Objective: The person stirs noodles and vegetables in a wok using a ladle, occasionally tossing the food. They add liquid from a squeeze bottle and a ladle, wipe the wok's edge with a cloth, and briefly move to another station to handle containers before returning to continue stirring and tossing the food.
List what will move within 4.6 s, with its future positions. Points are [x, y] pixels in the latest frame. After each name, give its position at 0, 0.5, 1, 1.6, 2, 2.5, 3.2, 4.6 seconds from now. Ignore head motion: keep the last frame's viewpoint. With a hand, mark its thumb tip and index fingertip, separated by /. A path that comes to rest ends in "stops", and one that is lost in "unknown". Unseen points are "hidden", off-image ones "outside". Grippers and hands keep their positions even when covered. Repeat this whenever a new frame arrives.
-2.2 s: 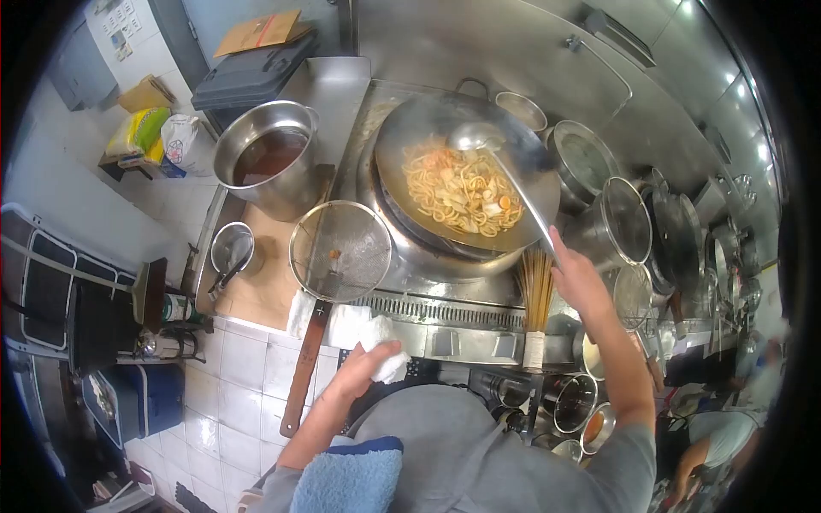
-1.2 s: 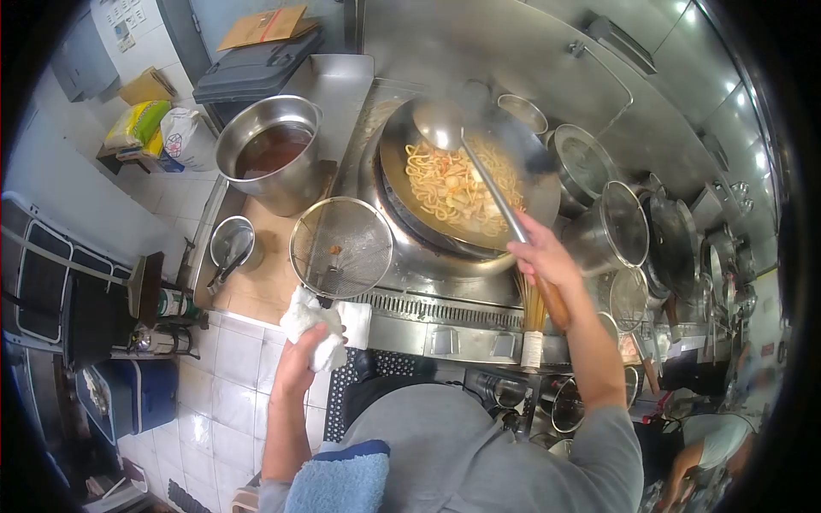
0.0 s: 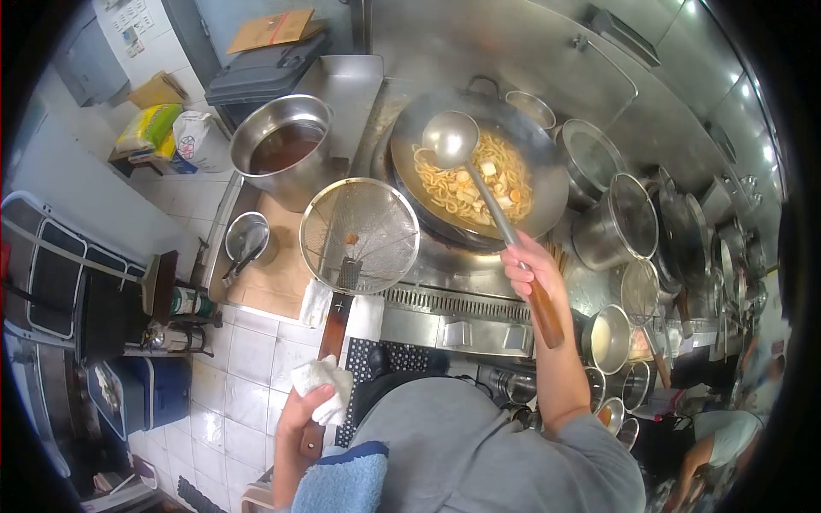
long steel ladle with wooden handle: [486, 195] [535, 193] [440, 248] [519, 163] [501, 209] [577, 236] [562, 251] [512, 204]
white cloth: [323, 387] [318, 388] [321, 383] [320, 371] [330, 360] [405, 313] [480, 240] [289, 364]
stir-fried noodles with vegetables: [473, 180] [473, 180] [473, 180] [473, 180] [488, 183] [506, 180] [517, 178] [489, 181]
left hand: [331, 389]/[329, 365] [326, 389]/[326, 364] [326, 383]/[327, 361] [323, 366]/[326, 353] [342, 362]/[331, 329] [405, 298]/[427, 301] [489, 228]/[490, 229] [275, 350]/[293, 343]
right hand: [512, 246]/[501, 231] [564, 262]/[553, 235] [507, 359]/[499, 308] [523, 212]/[528, 184] [549, 278]/[538, 233] [614, 345]/[623, 293] [595, 336]/[592, 294] [536, 250]/[521, 230]

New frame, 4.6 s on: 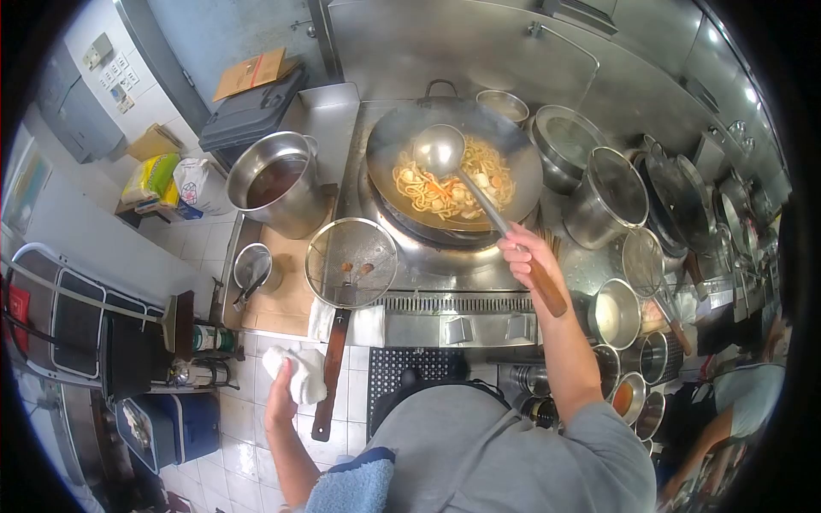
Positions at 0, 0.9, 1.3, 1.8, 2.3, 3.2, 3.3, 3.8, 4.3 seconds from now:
long steel ladle with wooden handle: [478, 196] [504, 190] [489, 192] [494, 199] [475, 196] [512, 187] [513, 191] [529, 200] [538, 203]
white cloth: [298, 373] [324, 405] [329, 401] [330, 398] [334, 395] [319, 396] [318, 398] [309, 381] [385, 305]
wire strainer with wooden handle: [350, 268] [348, 257] [352, 263] [346, 267] [354, 264] [344, 251] [345, 248] [357, 215] [441, 180]
left hand: [283, 360]/[300, 355] [326, 408]/[326, 388] [333, 402]/[330, 381] [334, 397]/[330, 378] [337, 396]/[334, 376] [322, 398]/[319, 378] [320, 399]/[317, 380] [310, 383]/[306, 357] [396, 299]/[392, 278]
right hand: [508, 234]/[494, 219] [534, 244]/[523, 219] [508, 258]/[511, 221] [523, 280]/[521, 241] [501, 246]/[490, 223] [545, 250]/[532, 226] [541, 252]/[531, 228] [562, 262]/[548, 236] [570, 291]/[560, 256]

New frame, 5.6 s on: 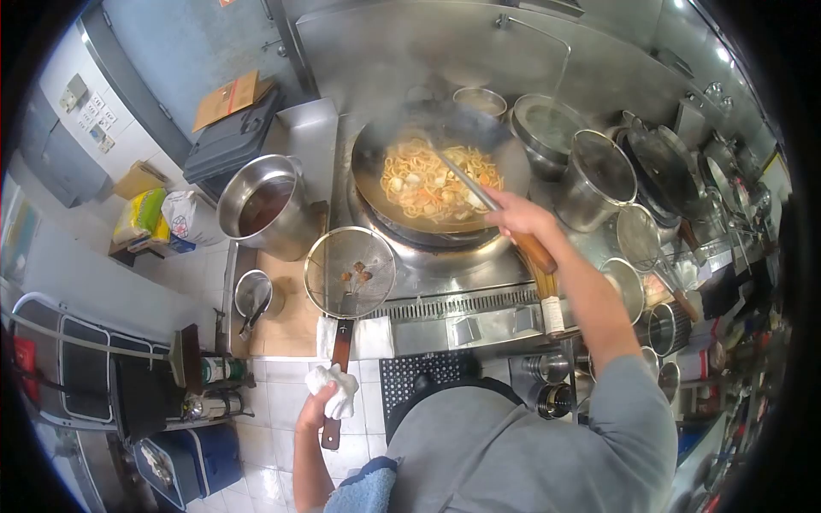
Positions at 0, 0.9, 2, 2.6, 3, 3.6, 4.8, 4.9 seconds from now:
long steel ladle with wooden handle: [466, 178] [527, 237] [497, 227] [531, 226] [533, 206] [518, 199] [532, 222] [528, 242]
white cloth: [333, 389] [447, 236] [453, 267] [441, 239] [429, 289] [413, 333] [453, 237] [451, 239]
stir-fried noodles with vegetables: [440, 180] [452, 182] [453, 178] [451, 186] [448, 175] [454, 170] [447, 178] [449, 177]
left hand: [333, 385]/[336, 375] [456, 225]/[460, 227] [460, 260]/[463, 260] [448, 229]/[450, 232] [421, 271]/[439, 273] [419, 332]/[423, 322] [457, 223]/[460, 223] [458, 230]/[461, 227]
right hand: [487, 219]/[478, 184] [585, 310]/[571, 266] [539, 297]/[534, 255] [541, 318]/[552, 279] [543, 293]/[554, 259] [539, 266]/[536, 234] [579, 313]/[572, 268] [583, 323]/[573, 277]

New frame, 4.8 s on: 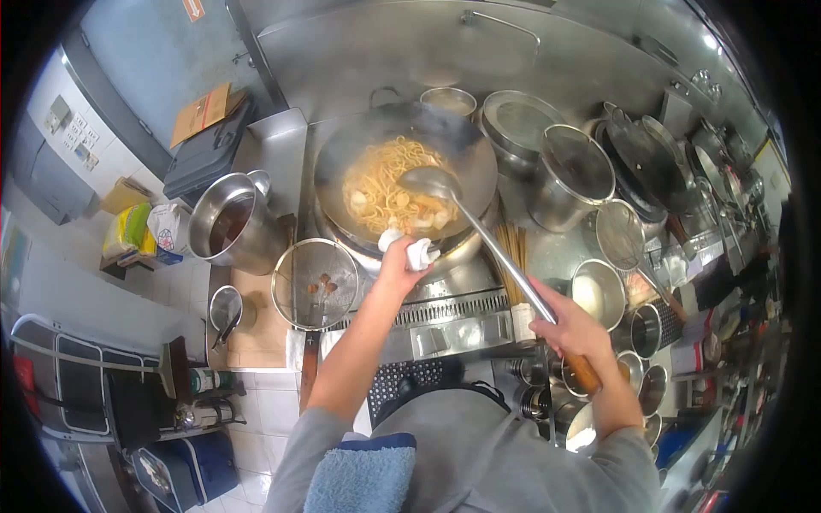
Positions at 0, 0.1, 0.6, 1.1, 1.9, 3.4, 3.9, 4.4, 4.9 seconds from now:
long steel ladle with wooden handle: [482, 232] [477, 254] [451, 238] [444, 235] [481, 246] [473, 204] [489, 215] [507, 223] [490, 228]
white cloth: [408, 249] [407, 250] [418, 316] [419, 317] [399, 267] [352, 431] [358, 446] [356, 432] [353, 431]
large black wok: [405, 176] [405, 177] [411, 217] [409, 217] [404, 181] stops
stir-fried noodles with vegetables: [398, 189] [400, 187] [402, 172] [398, 180] [398, 192] stops
left hand: [411, 234]/[416, 233] [413, 241]/[418, 237] [423, 301]/[424, 292] [419, 296]/[421, 288] [398, 254]/[407, 249] [365, 430]/[362, 428] [368, 442]/[362, 436] [366, 432]/[362, 427] [364, 426]/[362, 429]
right hand: [536, 329]/[530, 280] [540, 340]/[530, 289] [491, 316]/[491, 270] [481, 313]/[482, 265] [494, 344]/[506, 306] [493, 281]/[500, 244] [505, 299]/[514, 263] [540, 306]/[539, 265] [552, 307]/[538, 263]

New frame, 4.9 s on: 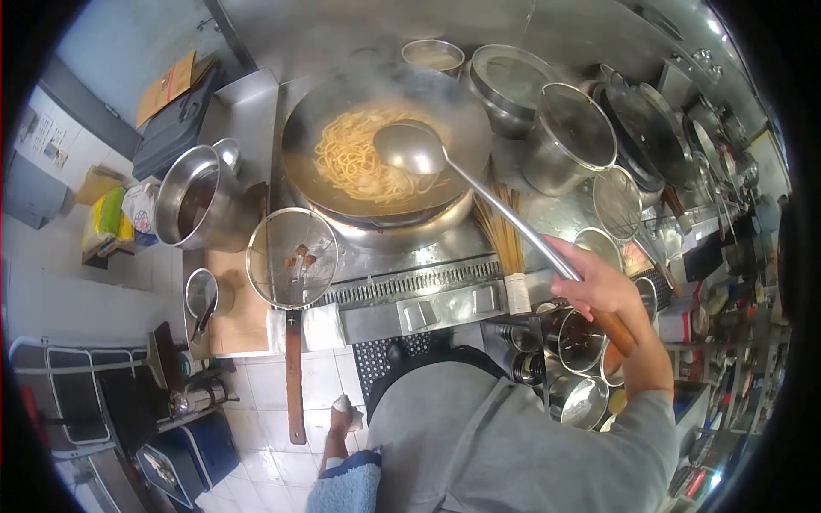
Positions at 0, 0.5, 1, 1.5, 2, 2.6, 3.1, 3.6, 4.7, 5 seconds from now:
long steel ladle with wooden handle: [488, 198] [485, 195] [487, 206] [471, 213] [463, 221] [439, 217] [445, 235] [441, 212] [420, 152] [419, 147]
white cloth: [344, 408] [349, 411] [345, 409] [345, 412] [344, 416] [334, 413] [335, 425] [350, 426] [323, 386] [377, 289]
left hand: [355, 403]/[353, 406] [358, 407]/[356, 406] [353, 402]/[352, 404] [353, 408]/[350, 406] [357, 413]/[351, 413] [343, 412]/[339, 409] [345, 434]/[346, 426] [360, 424]/[355, 418] [332, 384]/[325, 360] [370, 270]/[393, 263]
right hand: [558, 291]/[541, 240] [561, 291]/[545, 238] [553, 293]/[538, 242] [545, 289]/[523, 246] [544, 269]/[513, 253] [516, 305]/[502, 258] [510, 317]/[497, 275] [524, 267]/[493, 241] [456, 242]/[458, 193] [428, 185]/[426, 156]

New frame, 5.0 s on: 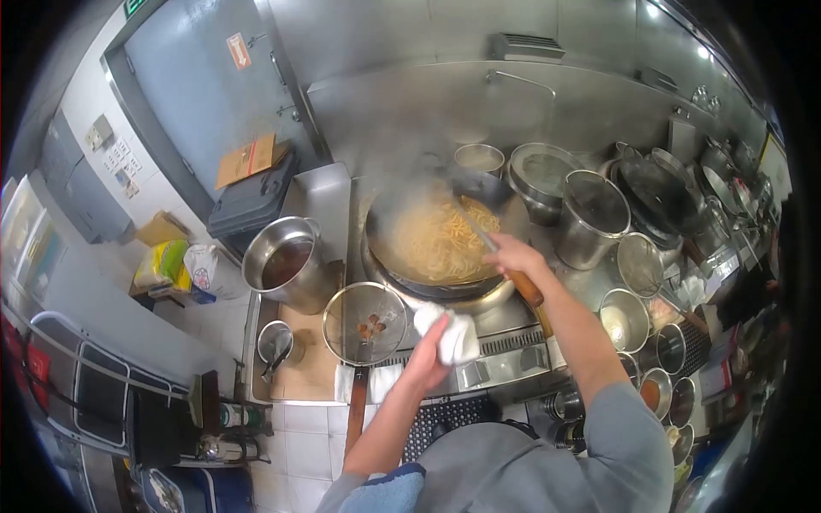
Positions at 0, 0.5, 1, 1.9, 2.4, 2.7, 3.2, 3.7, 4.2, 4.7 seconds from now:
long steel ladle with wooden handle: [477, 231] [502, 253] [525, 289] [498, 275] [515, 293] [499, 272] [495, 261] [530, 265] [507, 245] [471, 243]
white cloth: [448, 333] [447, 294] [461, 305] [458, 322] [452, 307] [464, 341] [461, 342] [448, 286] [425, 372] [428, 377]
large black wok: [445, 228] [449, 226] [454, 236] [455, 257] [454, 246] [454, 263] [453, 265] [447, 234] [450, 228] [450, 228]
stir-fried noodles with vegetables: [445, 239] [469, 236] [471, 236] [450, 224] [455, 246] [450, 223] [448, 226] [446, 242] stops
left hand: [444, 317]/[460, 315] [445, 277]/[455, 283] [465, 291]/[471, 287] [459, 315]/[462, 309] [460, 291]/[462, 289] [468, 334]/[471, 330] [466, 334]/[471, 330] [451, 276]/[454, 276] [437, 368]/[437, 364] [440, 384]/[419, 369]
right hand: [485, 259]/[482, 239] [574, 308]/[549, 275] [569, 336]/[553, 298] [533, 338]/[526, 301] [560, 345]/[561, 348] [527, 325]/[526, 324] [529, 318]/[526, 319] [551, 316]/[552, 287] [514, 295]/[516, 269] [539, 282]/[509, 256]

